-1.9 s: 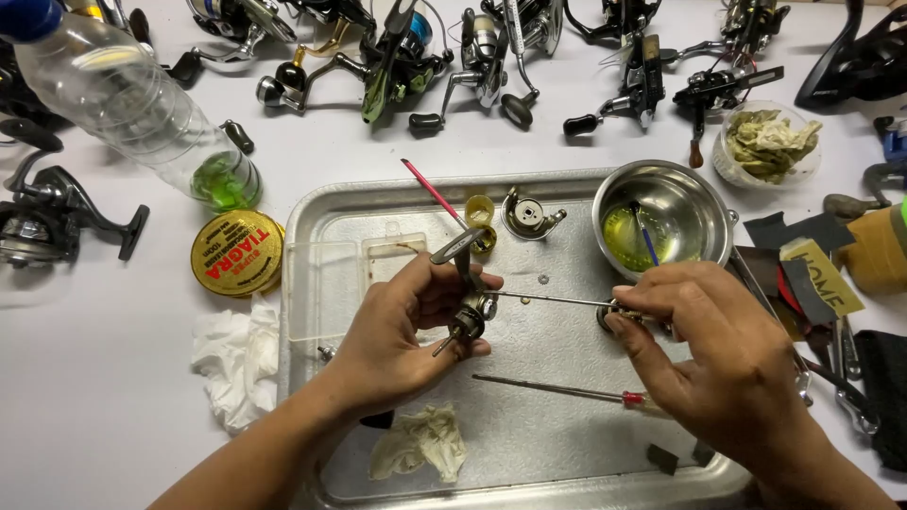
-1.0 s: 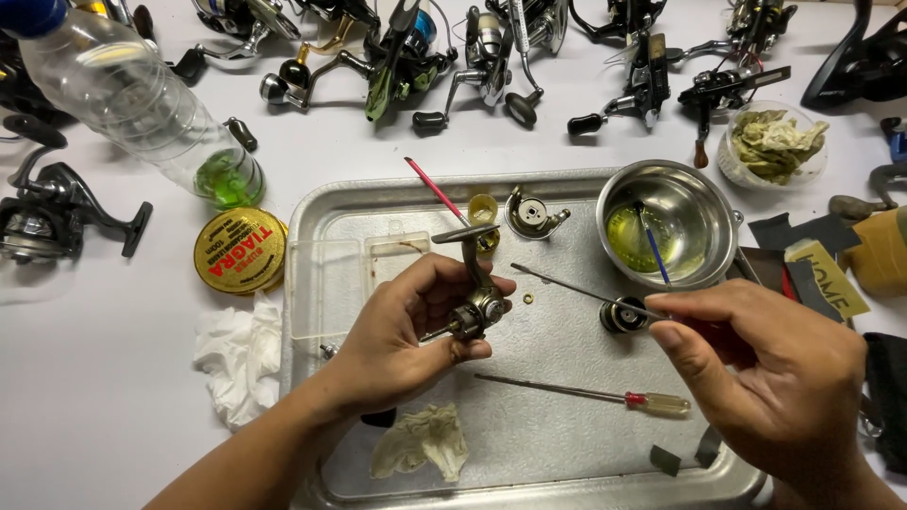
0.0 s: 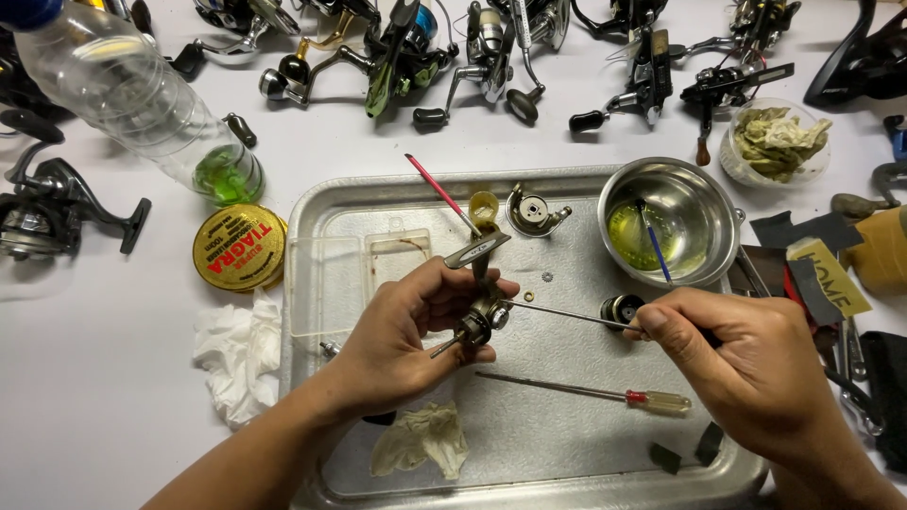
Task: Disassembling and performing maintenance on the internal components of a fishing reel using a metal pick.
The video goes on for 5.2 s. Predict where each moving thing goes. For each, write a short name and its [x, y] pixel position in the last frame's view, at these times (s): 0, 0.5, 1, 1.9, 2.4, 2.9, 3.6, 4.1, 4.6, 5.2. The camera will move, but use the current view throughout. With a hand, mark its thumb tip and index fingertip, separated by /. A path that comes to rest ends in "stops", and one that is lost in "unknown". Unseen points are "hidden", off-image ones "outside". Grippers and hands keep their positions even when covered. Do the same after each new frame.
thin screwdriver with dark red handle: [614, 323] [611, 320] [607, 315] [598, 309] [597, 305] [598, 302] [598, 295] [598, 296] [597, 298] [616, 296]
left hand: [494, 357]/[490, 295] [495, 350]/[486, 316] [497, 348]/[480, 314] [491, 334]/[480, 305] [494, 340]/[468, 311] [496, 342]/[467, 306] [495, 344]/[461, 304] [495, 344]/[459, 304] [495, 345]/[463, 302] [493, 355]/[470, 265]
right hand: [647, 316]/[632, 334] [641, 307]/[627, 336] [639, 308]/[627, 323] [608, 327]/[634, 321] [610, 320]/[629, 312] [601, 314]/[638, 318] [612, 307]/[631, 280] [608, 310]/[619, 277] [603, 314]/[616, 286] [626, 320]/[630, 297]

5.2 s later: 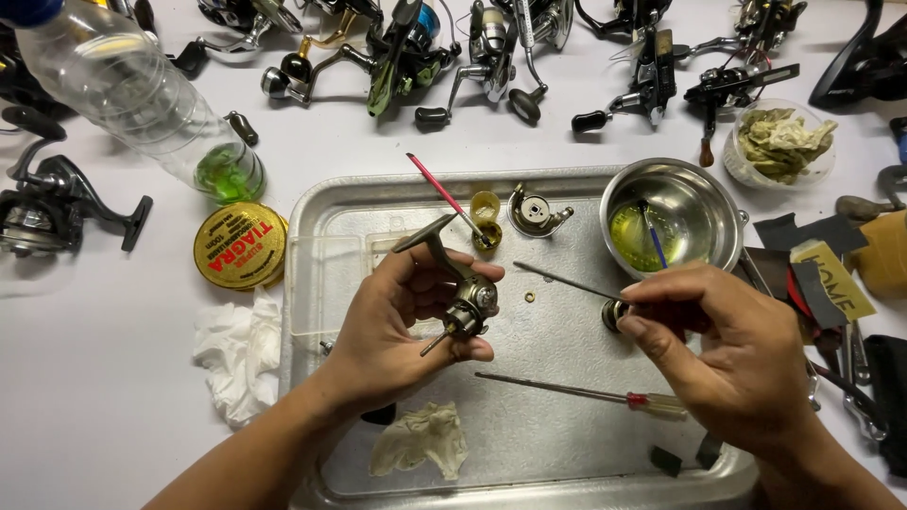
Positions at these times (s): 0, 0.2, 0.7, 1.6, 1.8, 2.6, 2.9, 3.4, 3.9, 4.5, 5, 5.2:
thin screwdriver with dark red handle: [616, 297] [609, 316] [599, 341] [591, 334] [590, 331] [588, 329] stops
left hand: [493, 356]/[470, 266] [490, 364]/[463, 271] [493, 353]/[472, 267] [493, 341]/[473, 264] [491, 338]/[468, 264] [490, 332]/[449, 283] [492, 337]/[455, 289] [489, 341]/[467, 287] stops
right hand: [627, 322]/[631, 299] [645, 340]/[632, 320] [622, 352]/[615, 346] [612, 344]/[604, 350] [610, 342]/[607, 350] [603, 343]/[602, 342] [600, 338]/[600, 329] [606, 338]/[604, 330] [607, 339]/[603, 334] [601, 333]/[603, 328] stops

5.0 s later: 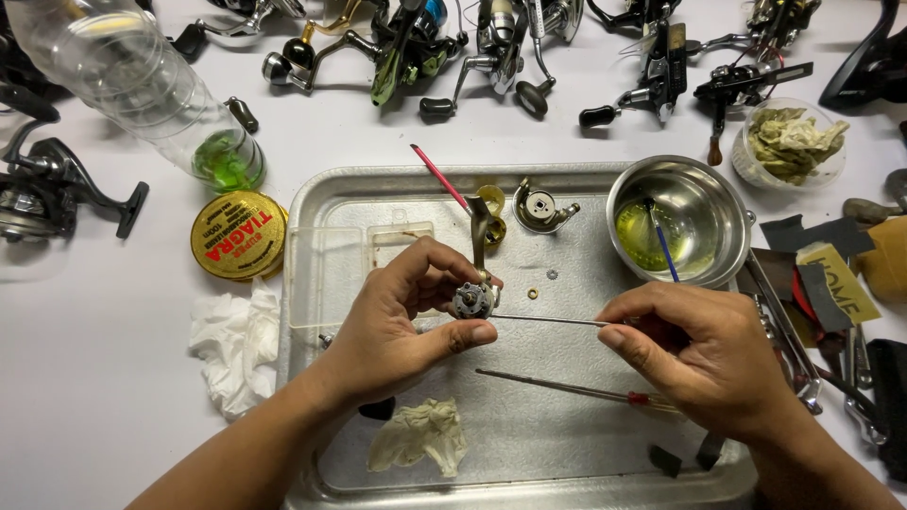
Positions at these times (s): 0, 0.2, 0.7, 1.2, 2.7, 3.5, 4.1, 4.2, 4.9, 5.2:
left hand: [491, 333]/[473, 285] [490, 333]/[473, 285] [494, 340]/[473, 288] [492, 335]/[474, 293] [495, 341]/[480, 292] [495, 345]/[482, 298] [476, 338]/[458, 292] [473, 337]/[456, 284] [466, 344]/[452, 291] [472, 348]/[460, 290]
right hand: [605, 333]/[607, 327] [603, 334]/[606, 326] [597, 330]/[603, 326] [595, 328]/[600, 325] [589, 326]/[596, 326] [594, 330]/[597, 330] [620, 340]/[624, 316] [621, 333]/[625, 311] [634, 339]/[634, 327] [631, 338]/[631, 326]

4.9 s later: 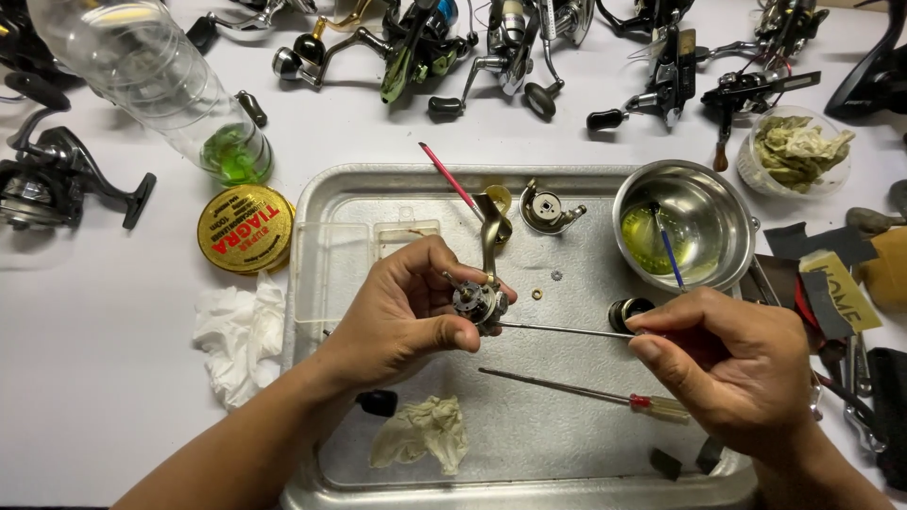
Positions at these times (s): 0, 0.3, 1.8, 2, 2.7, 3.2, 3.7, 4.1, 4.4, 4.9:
bronze fishing reel body: [480, 293] [481, 295] [476, 280] [475, 277] [475, 276] [475, 280] [459, 290] stops
thin screwdriver with dark red handle: [608, 334] [608, 333] [597, 322] [595, 326] [593, 327] [593, 323] [571, 337] [568, 336] [567, 336] [566, 347]
left hand: [475, 342]/[461, 289] [479, 346]/[468, 288] [484, 319]/[456, 285] [482, 316]/[449, 282] [481, 312]/[444, 284] [481, 306]/[458, 279] [426, 273]/[479, 319] [414, 265]/[479, 319] [418, 263]/[479, 318] [427, 280]/[464, 321]
right hand: [640, 341]/[640, 330] [637, 340]/[637, 329] [612, 349]/[632, 333] [607, 351]/[629, 335] [617, 344]/[616, 320] [606, 346]/[625, 322] [590, 356]/[577, 333] [591, 356]/[575, 335] [601, 352]/[584, 344] [598, 366]/[586, 357]

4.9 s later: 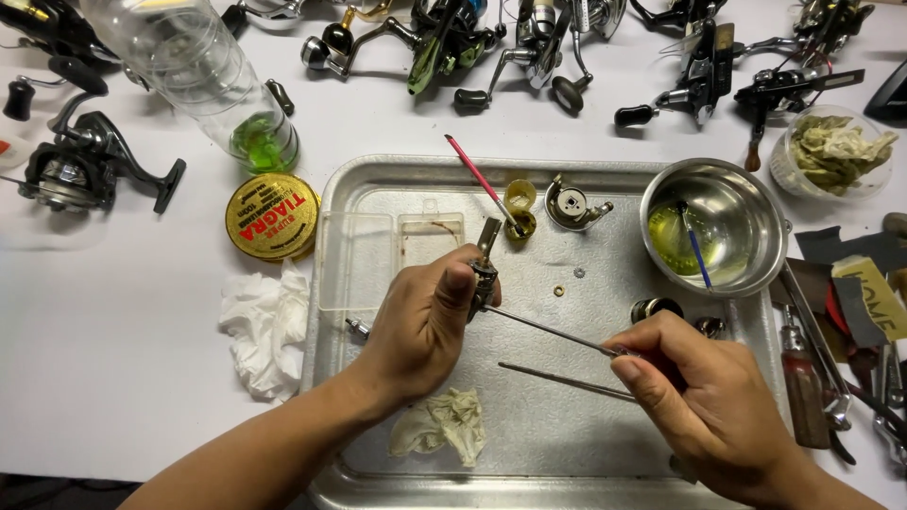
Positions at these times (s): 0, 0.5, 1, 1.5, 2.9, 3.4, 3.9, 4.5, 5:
bronze fishing reel body: [482, 280] [487, 282] [494, 285] stops
thin screwdriver with dark red handle: [591, 344] [596, 342] [593, 352] [602, 338] [600, 339] [608, 335] [606, 332] [604, 331] [608, 319]
left hand: [460, 272]/[490, 315] [473, 285]/[474, 321] [491, 303]/[484, 330] [488, 282]/[494, 324] [481, 275]/[511, 327] [482, 273]/[519, 321] [483, 277]/[514, 324] [485, 282]/[499, 331] [486, 279]/[511, 321]
right hand: [624, 364]/[611, 355] [625, 366]/[634, 348] [609, 375]/[594, 356] [618, 358]/[625, 339] [622, 366]/[647, 332] [624, 349]/[628, 333] [613, 349]/[640, 335] [598, 353]/[636, 316] [615, 334]/[651, 322]

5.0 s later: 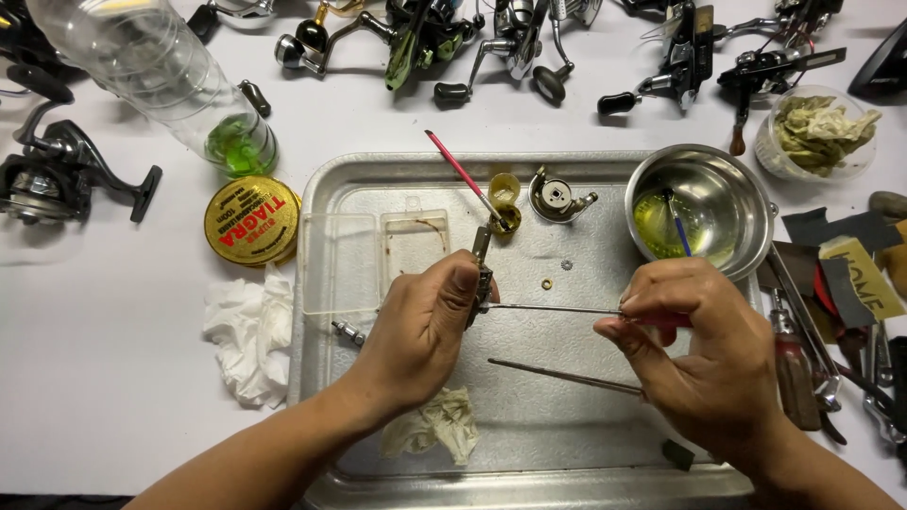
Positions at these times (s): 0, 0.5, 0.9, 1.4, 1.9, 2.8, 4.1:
bronze fishing reel body: [480, 282] [479, 279] [480, 280] [479, 278] [477, 279] [458, 285] [465, 281]
thin screwdriver with dark red handle: [592, 312] [592, 312] [591, 313] [590, 310] [591, 309] [588, 308] [570, 348]
left hand: [465, 277]/[496, 317] [465, 271]/[494, 309] [470, 272]/[491, 310] [468, 270]/[492, 311] [459, 266]/[495, 311] [428, 237]/[492, 294] [435, 261]/[481, 312]
right hand: [600, 326]/[635, 313] [600, 327]/[629, 295] [608, 323]/[618, 288] [603, 329]/[620, 295] [603, 325]/[625, 288] [611, 333]/[618, 307] [597, 369]/[594, 351]

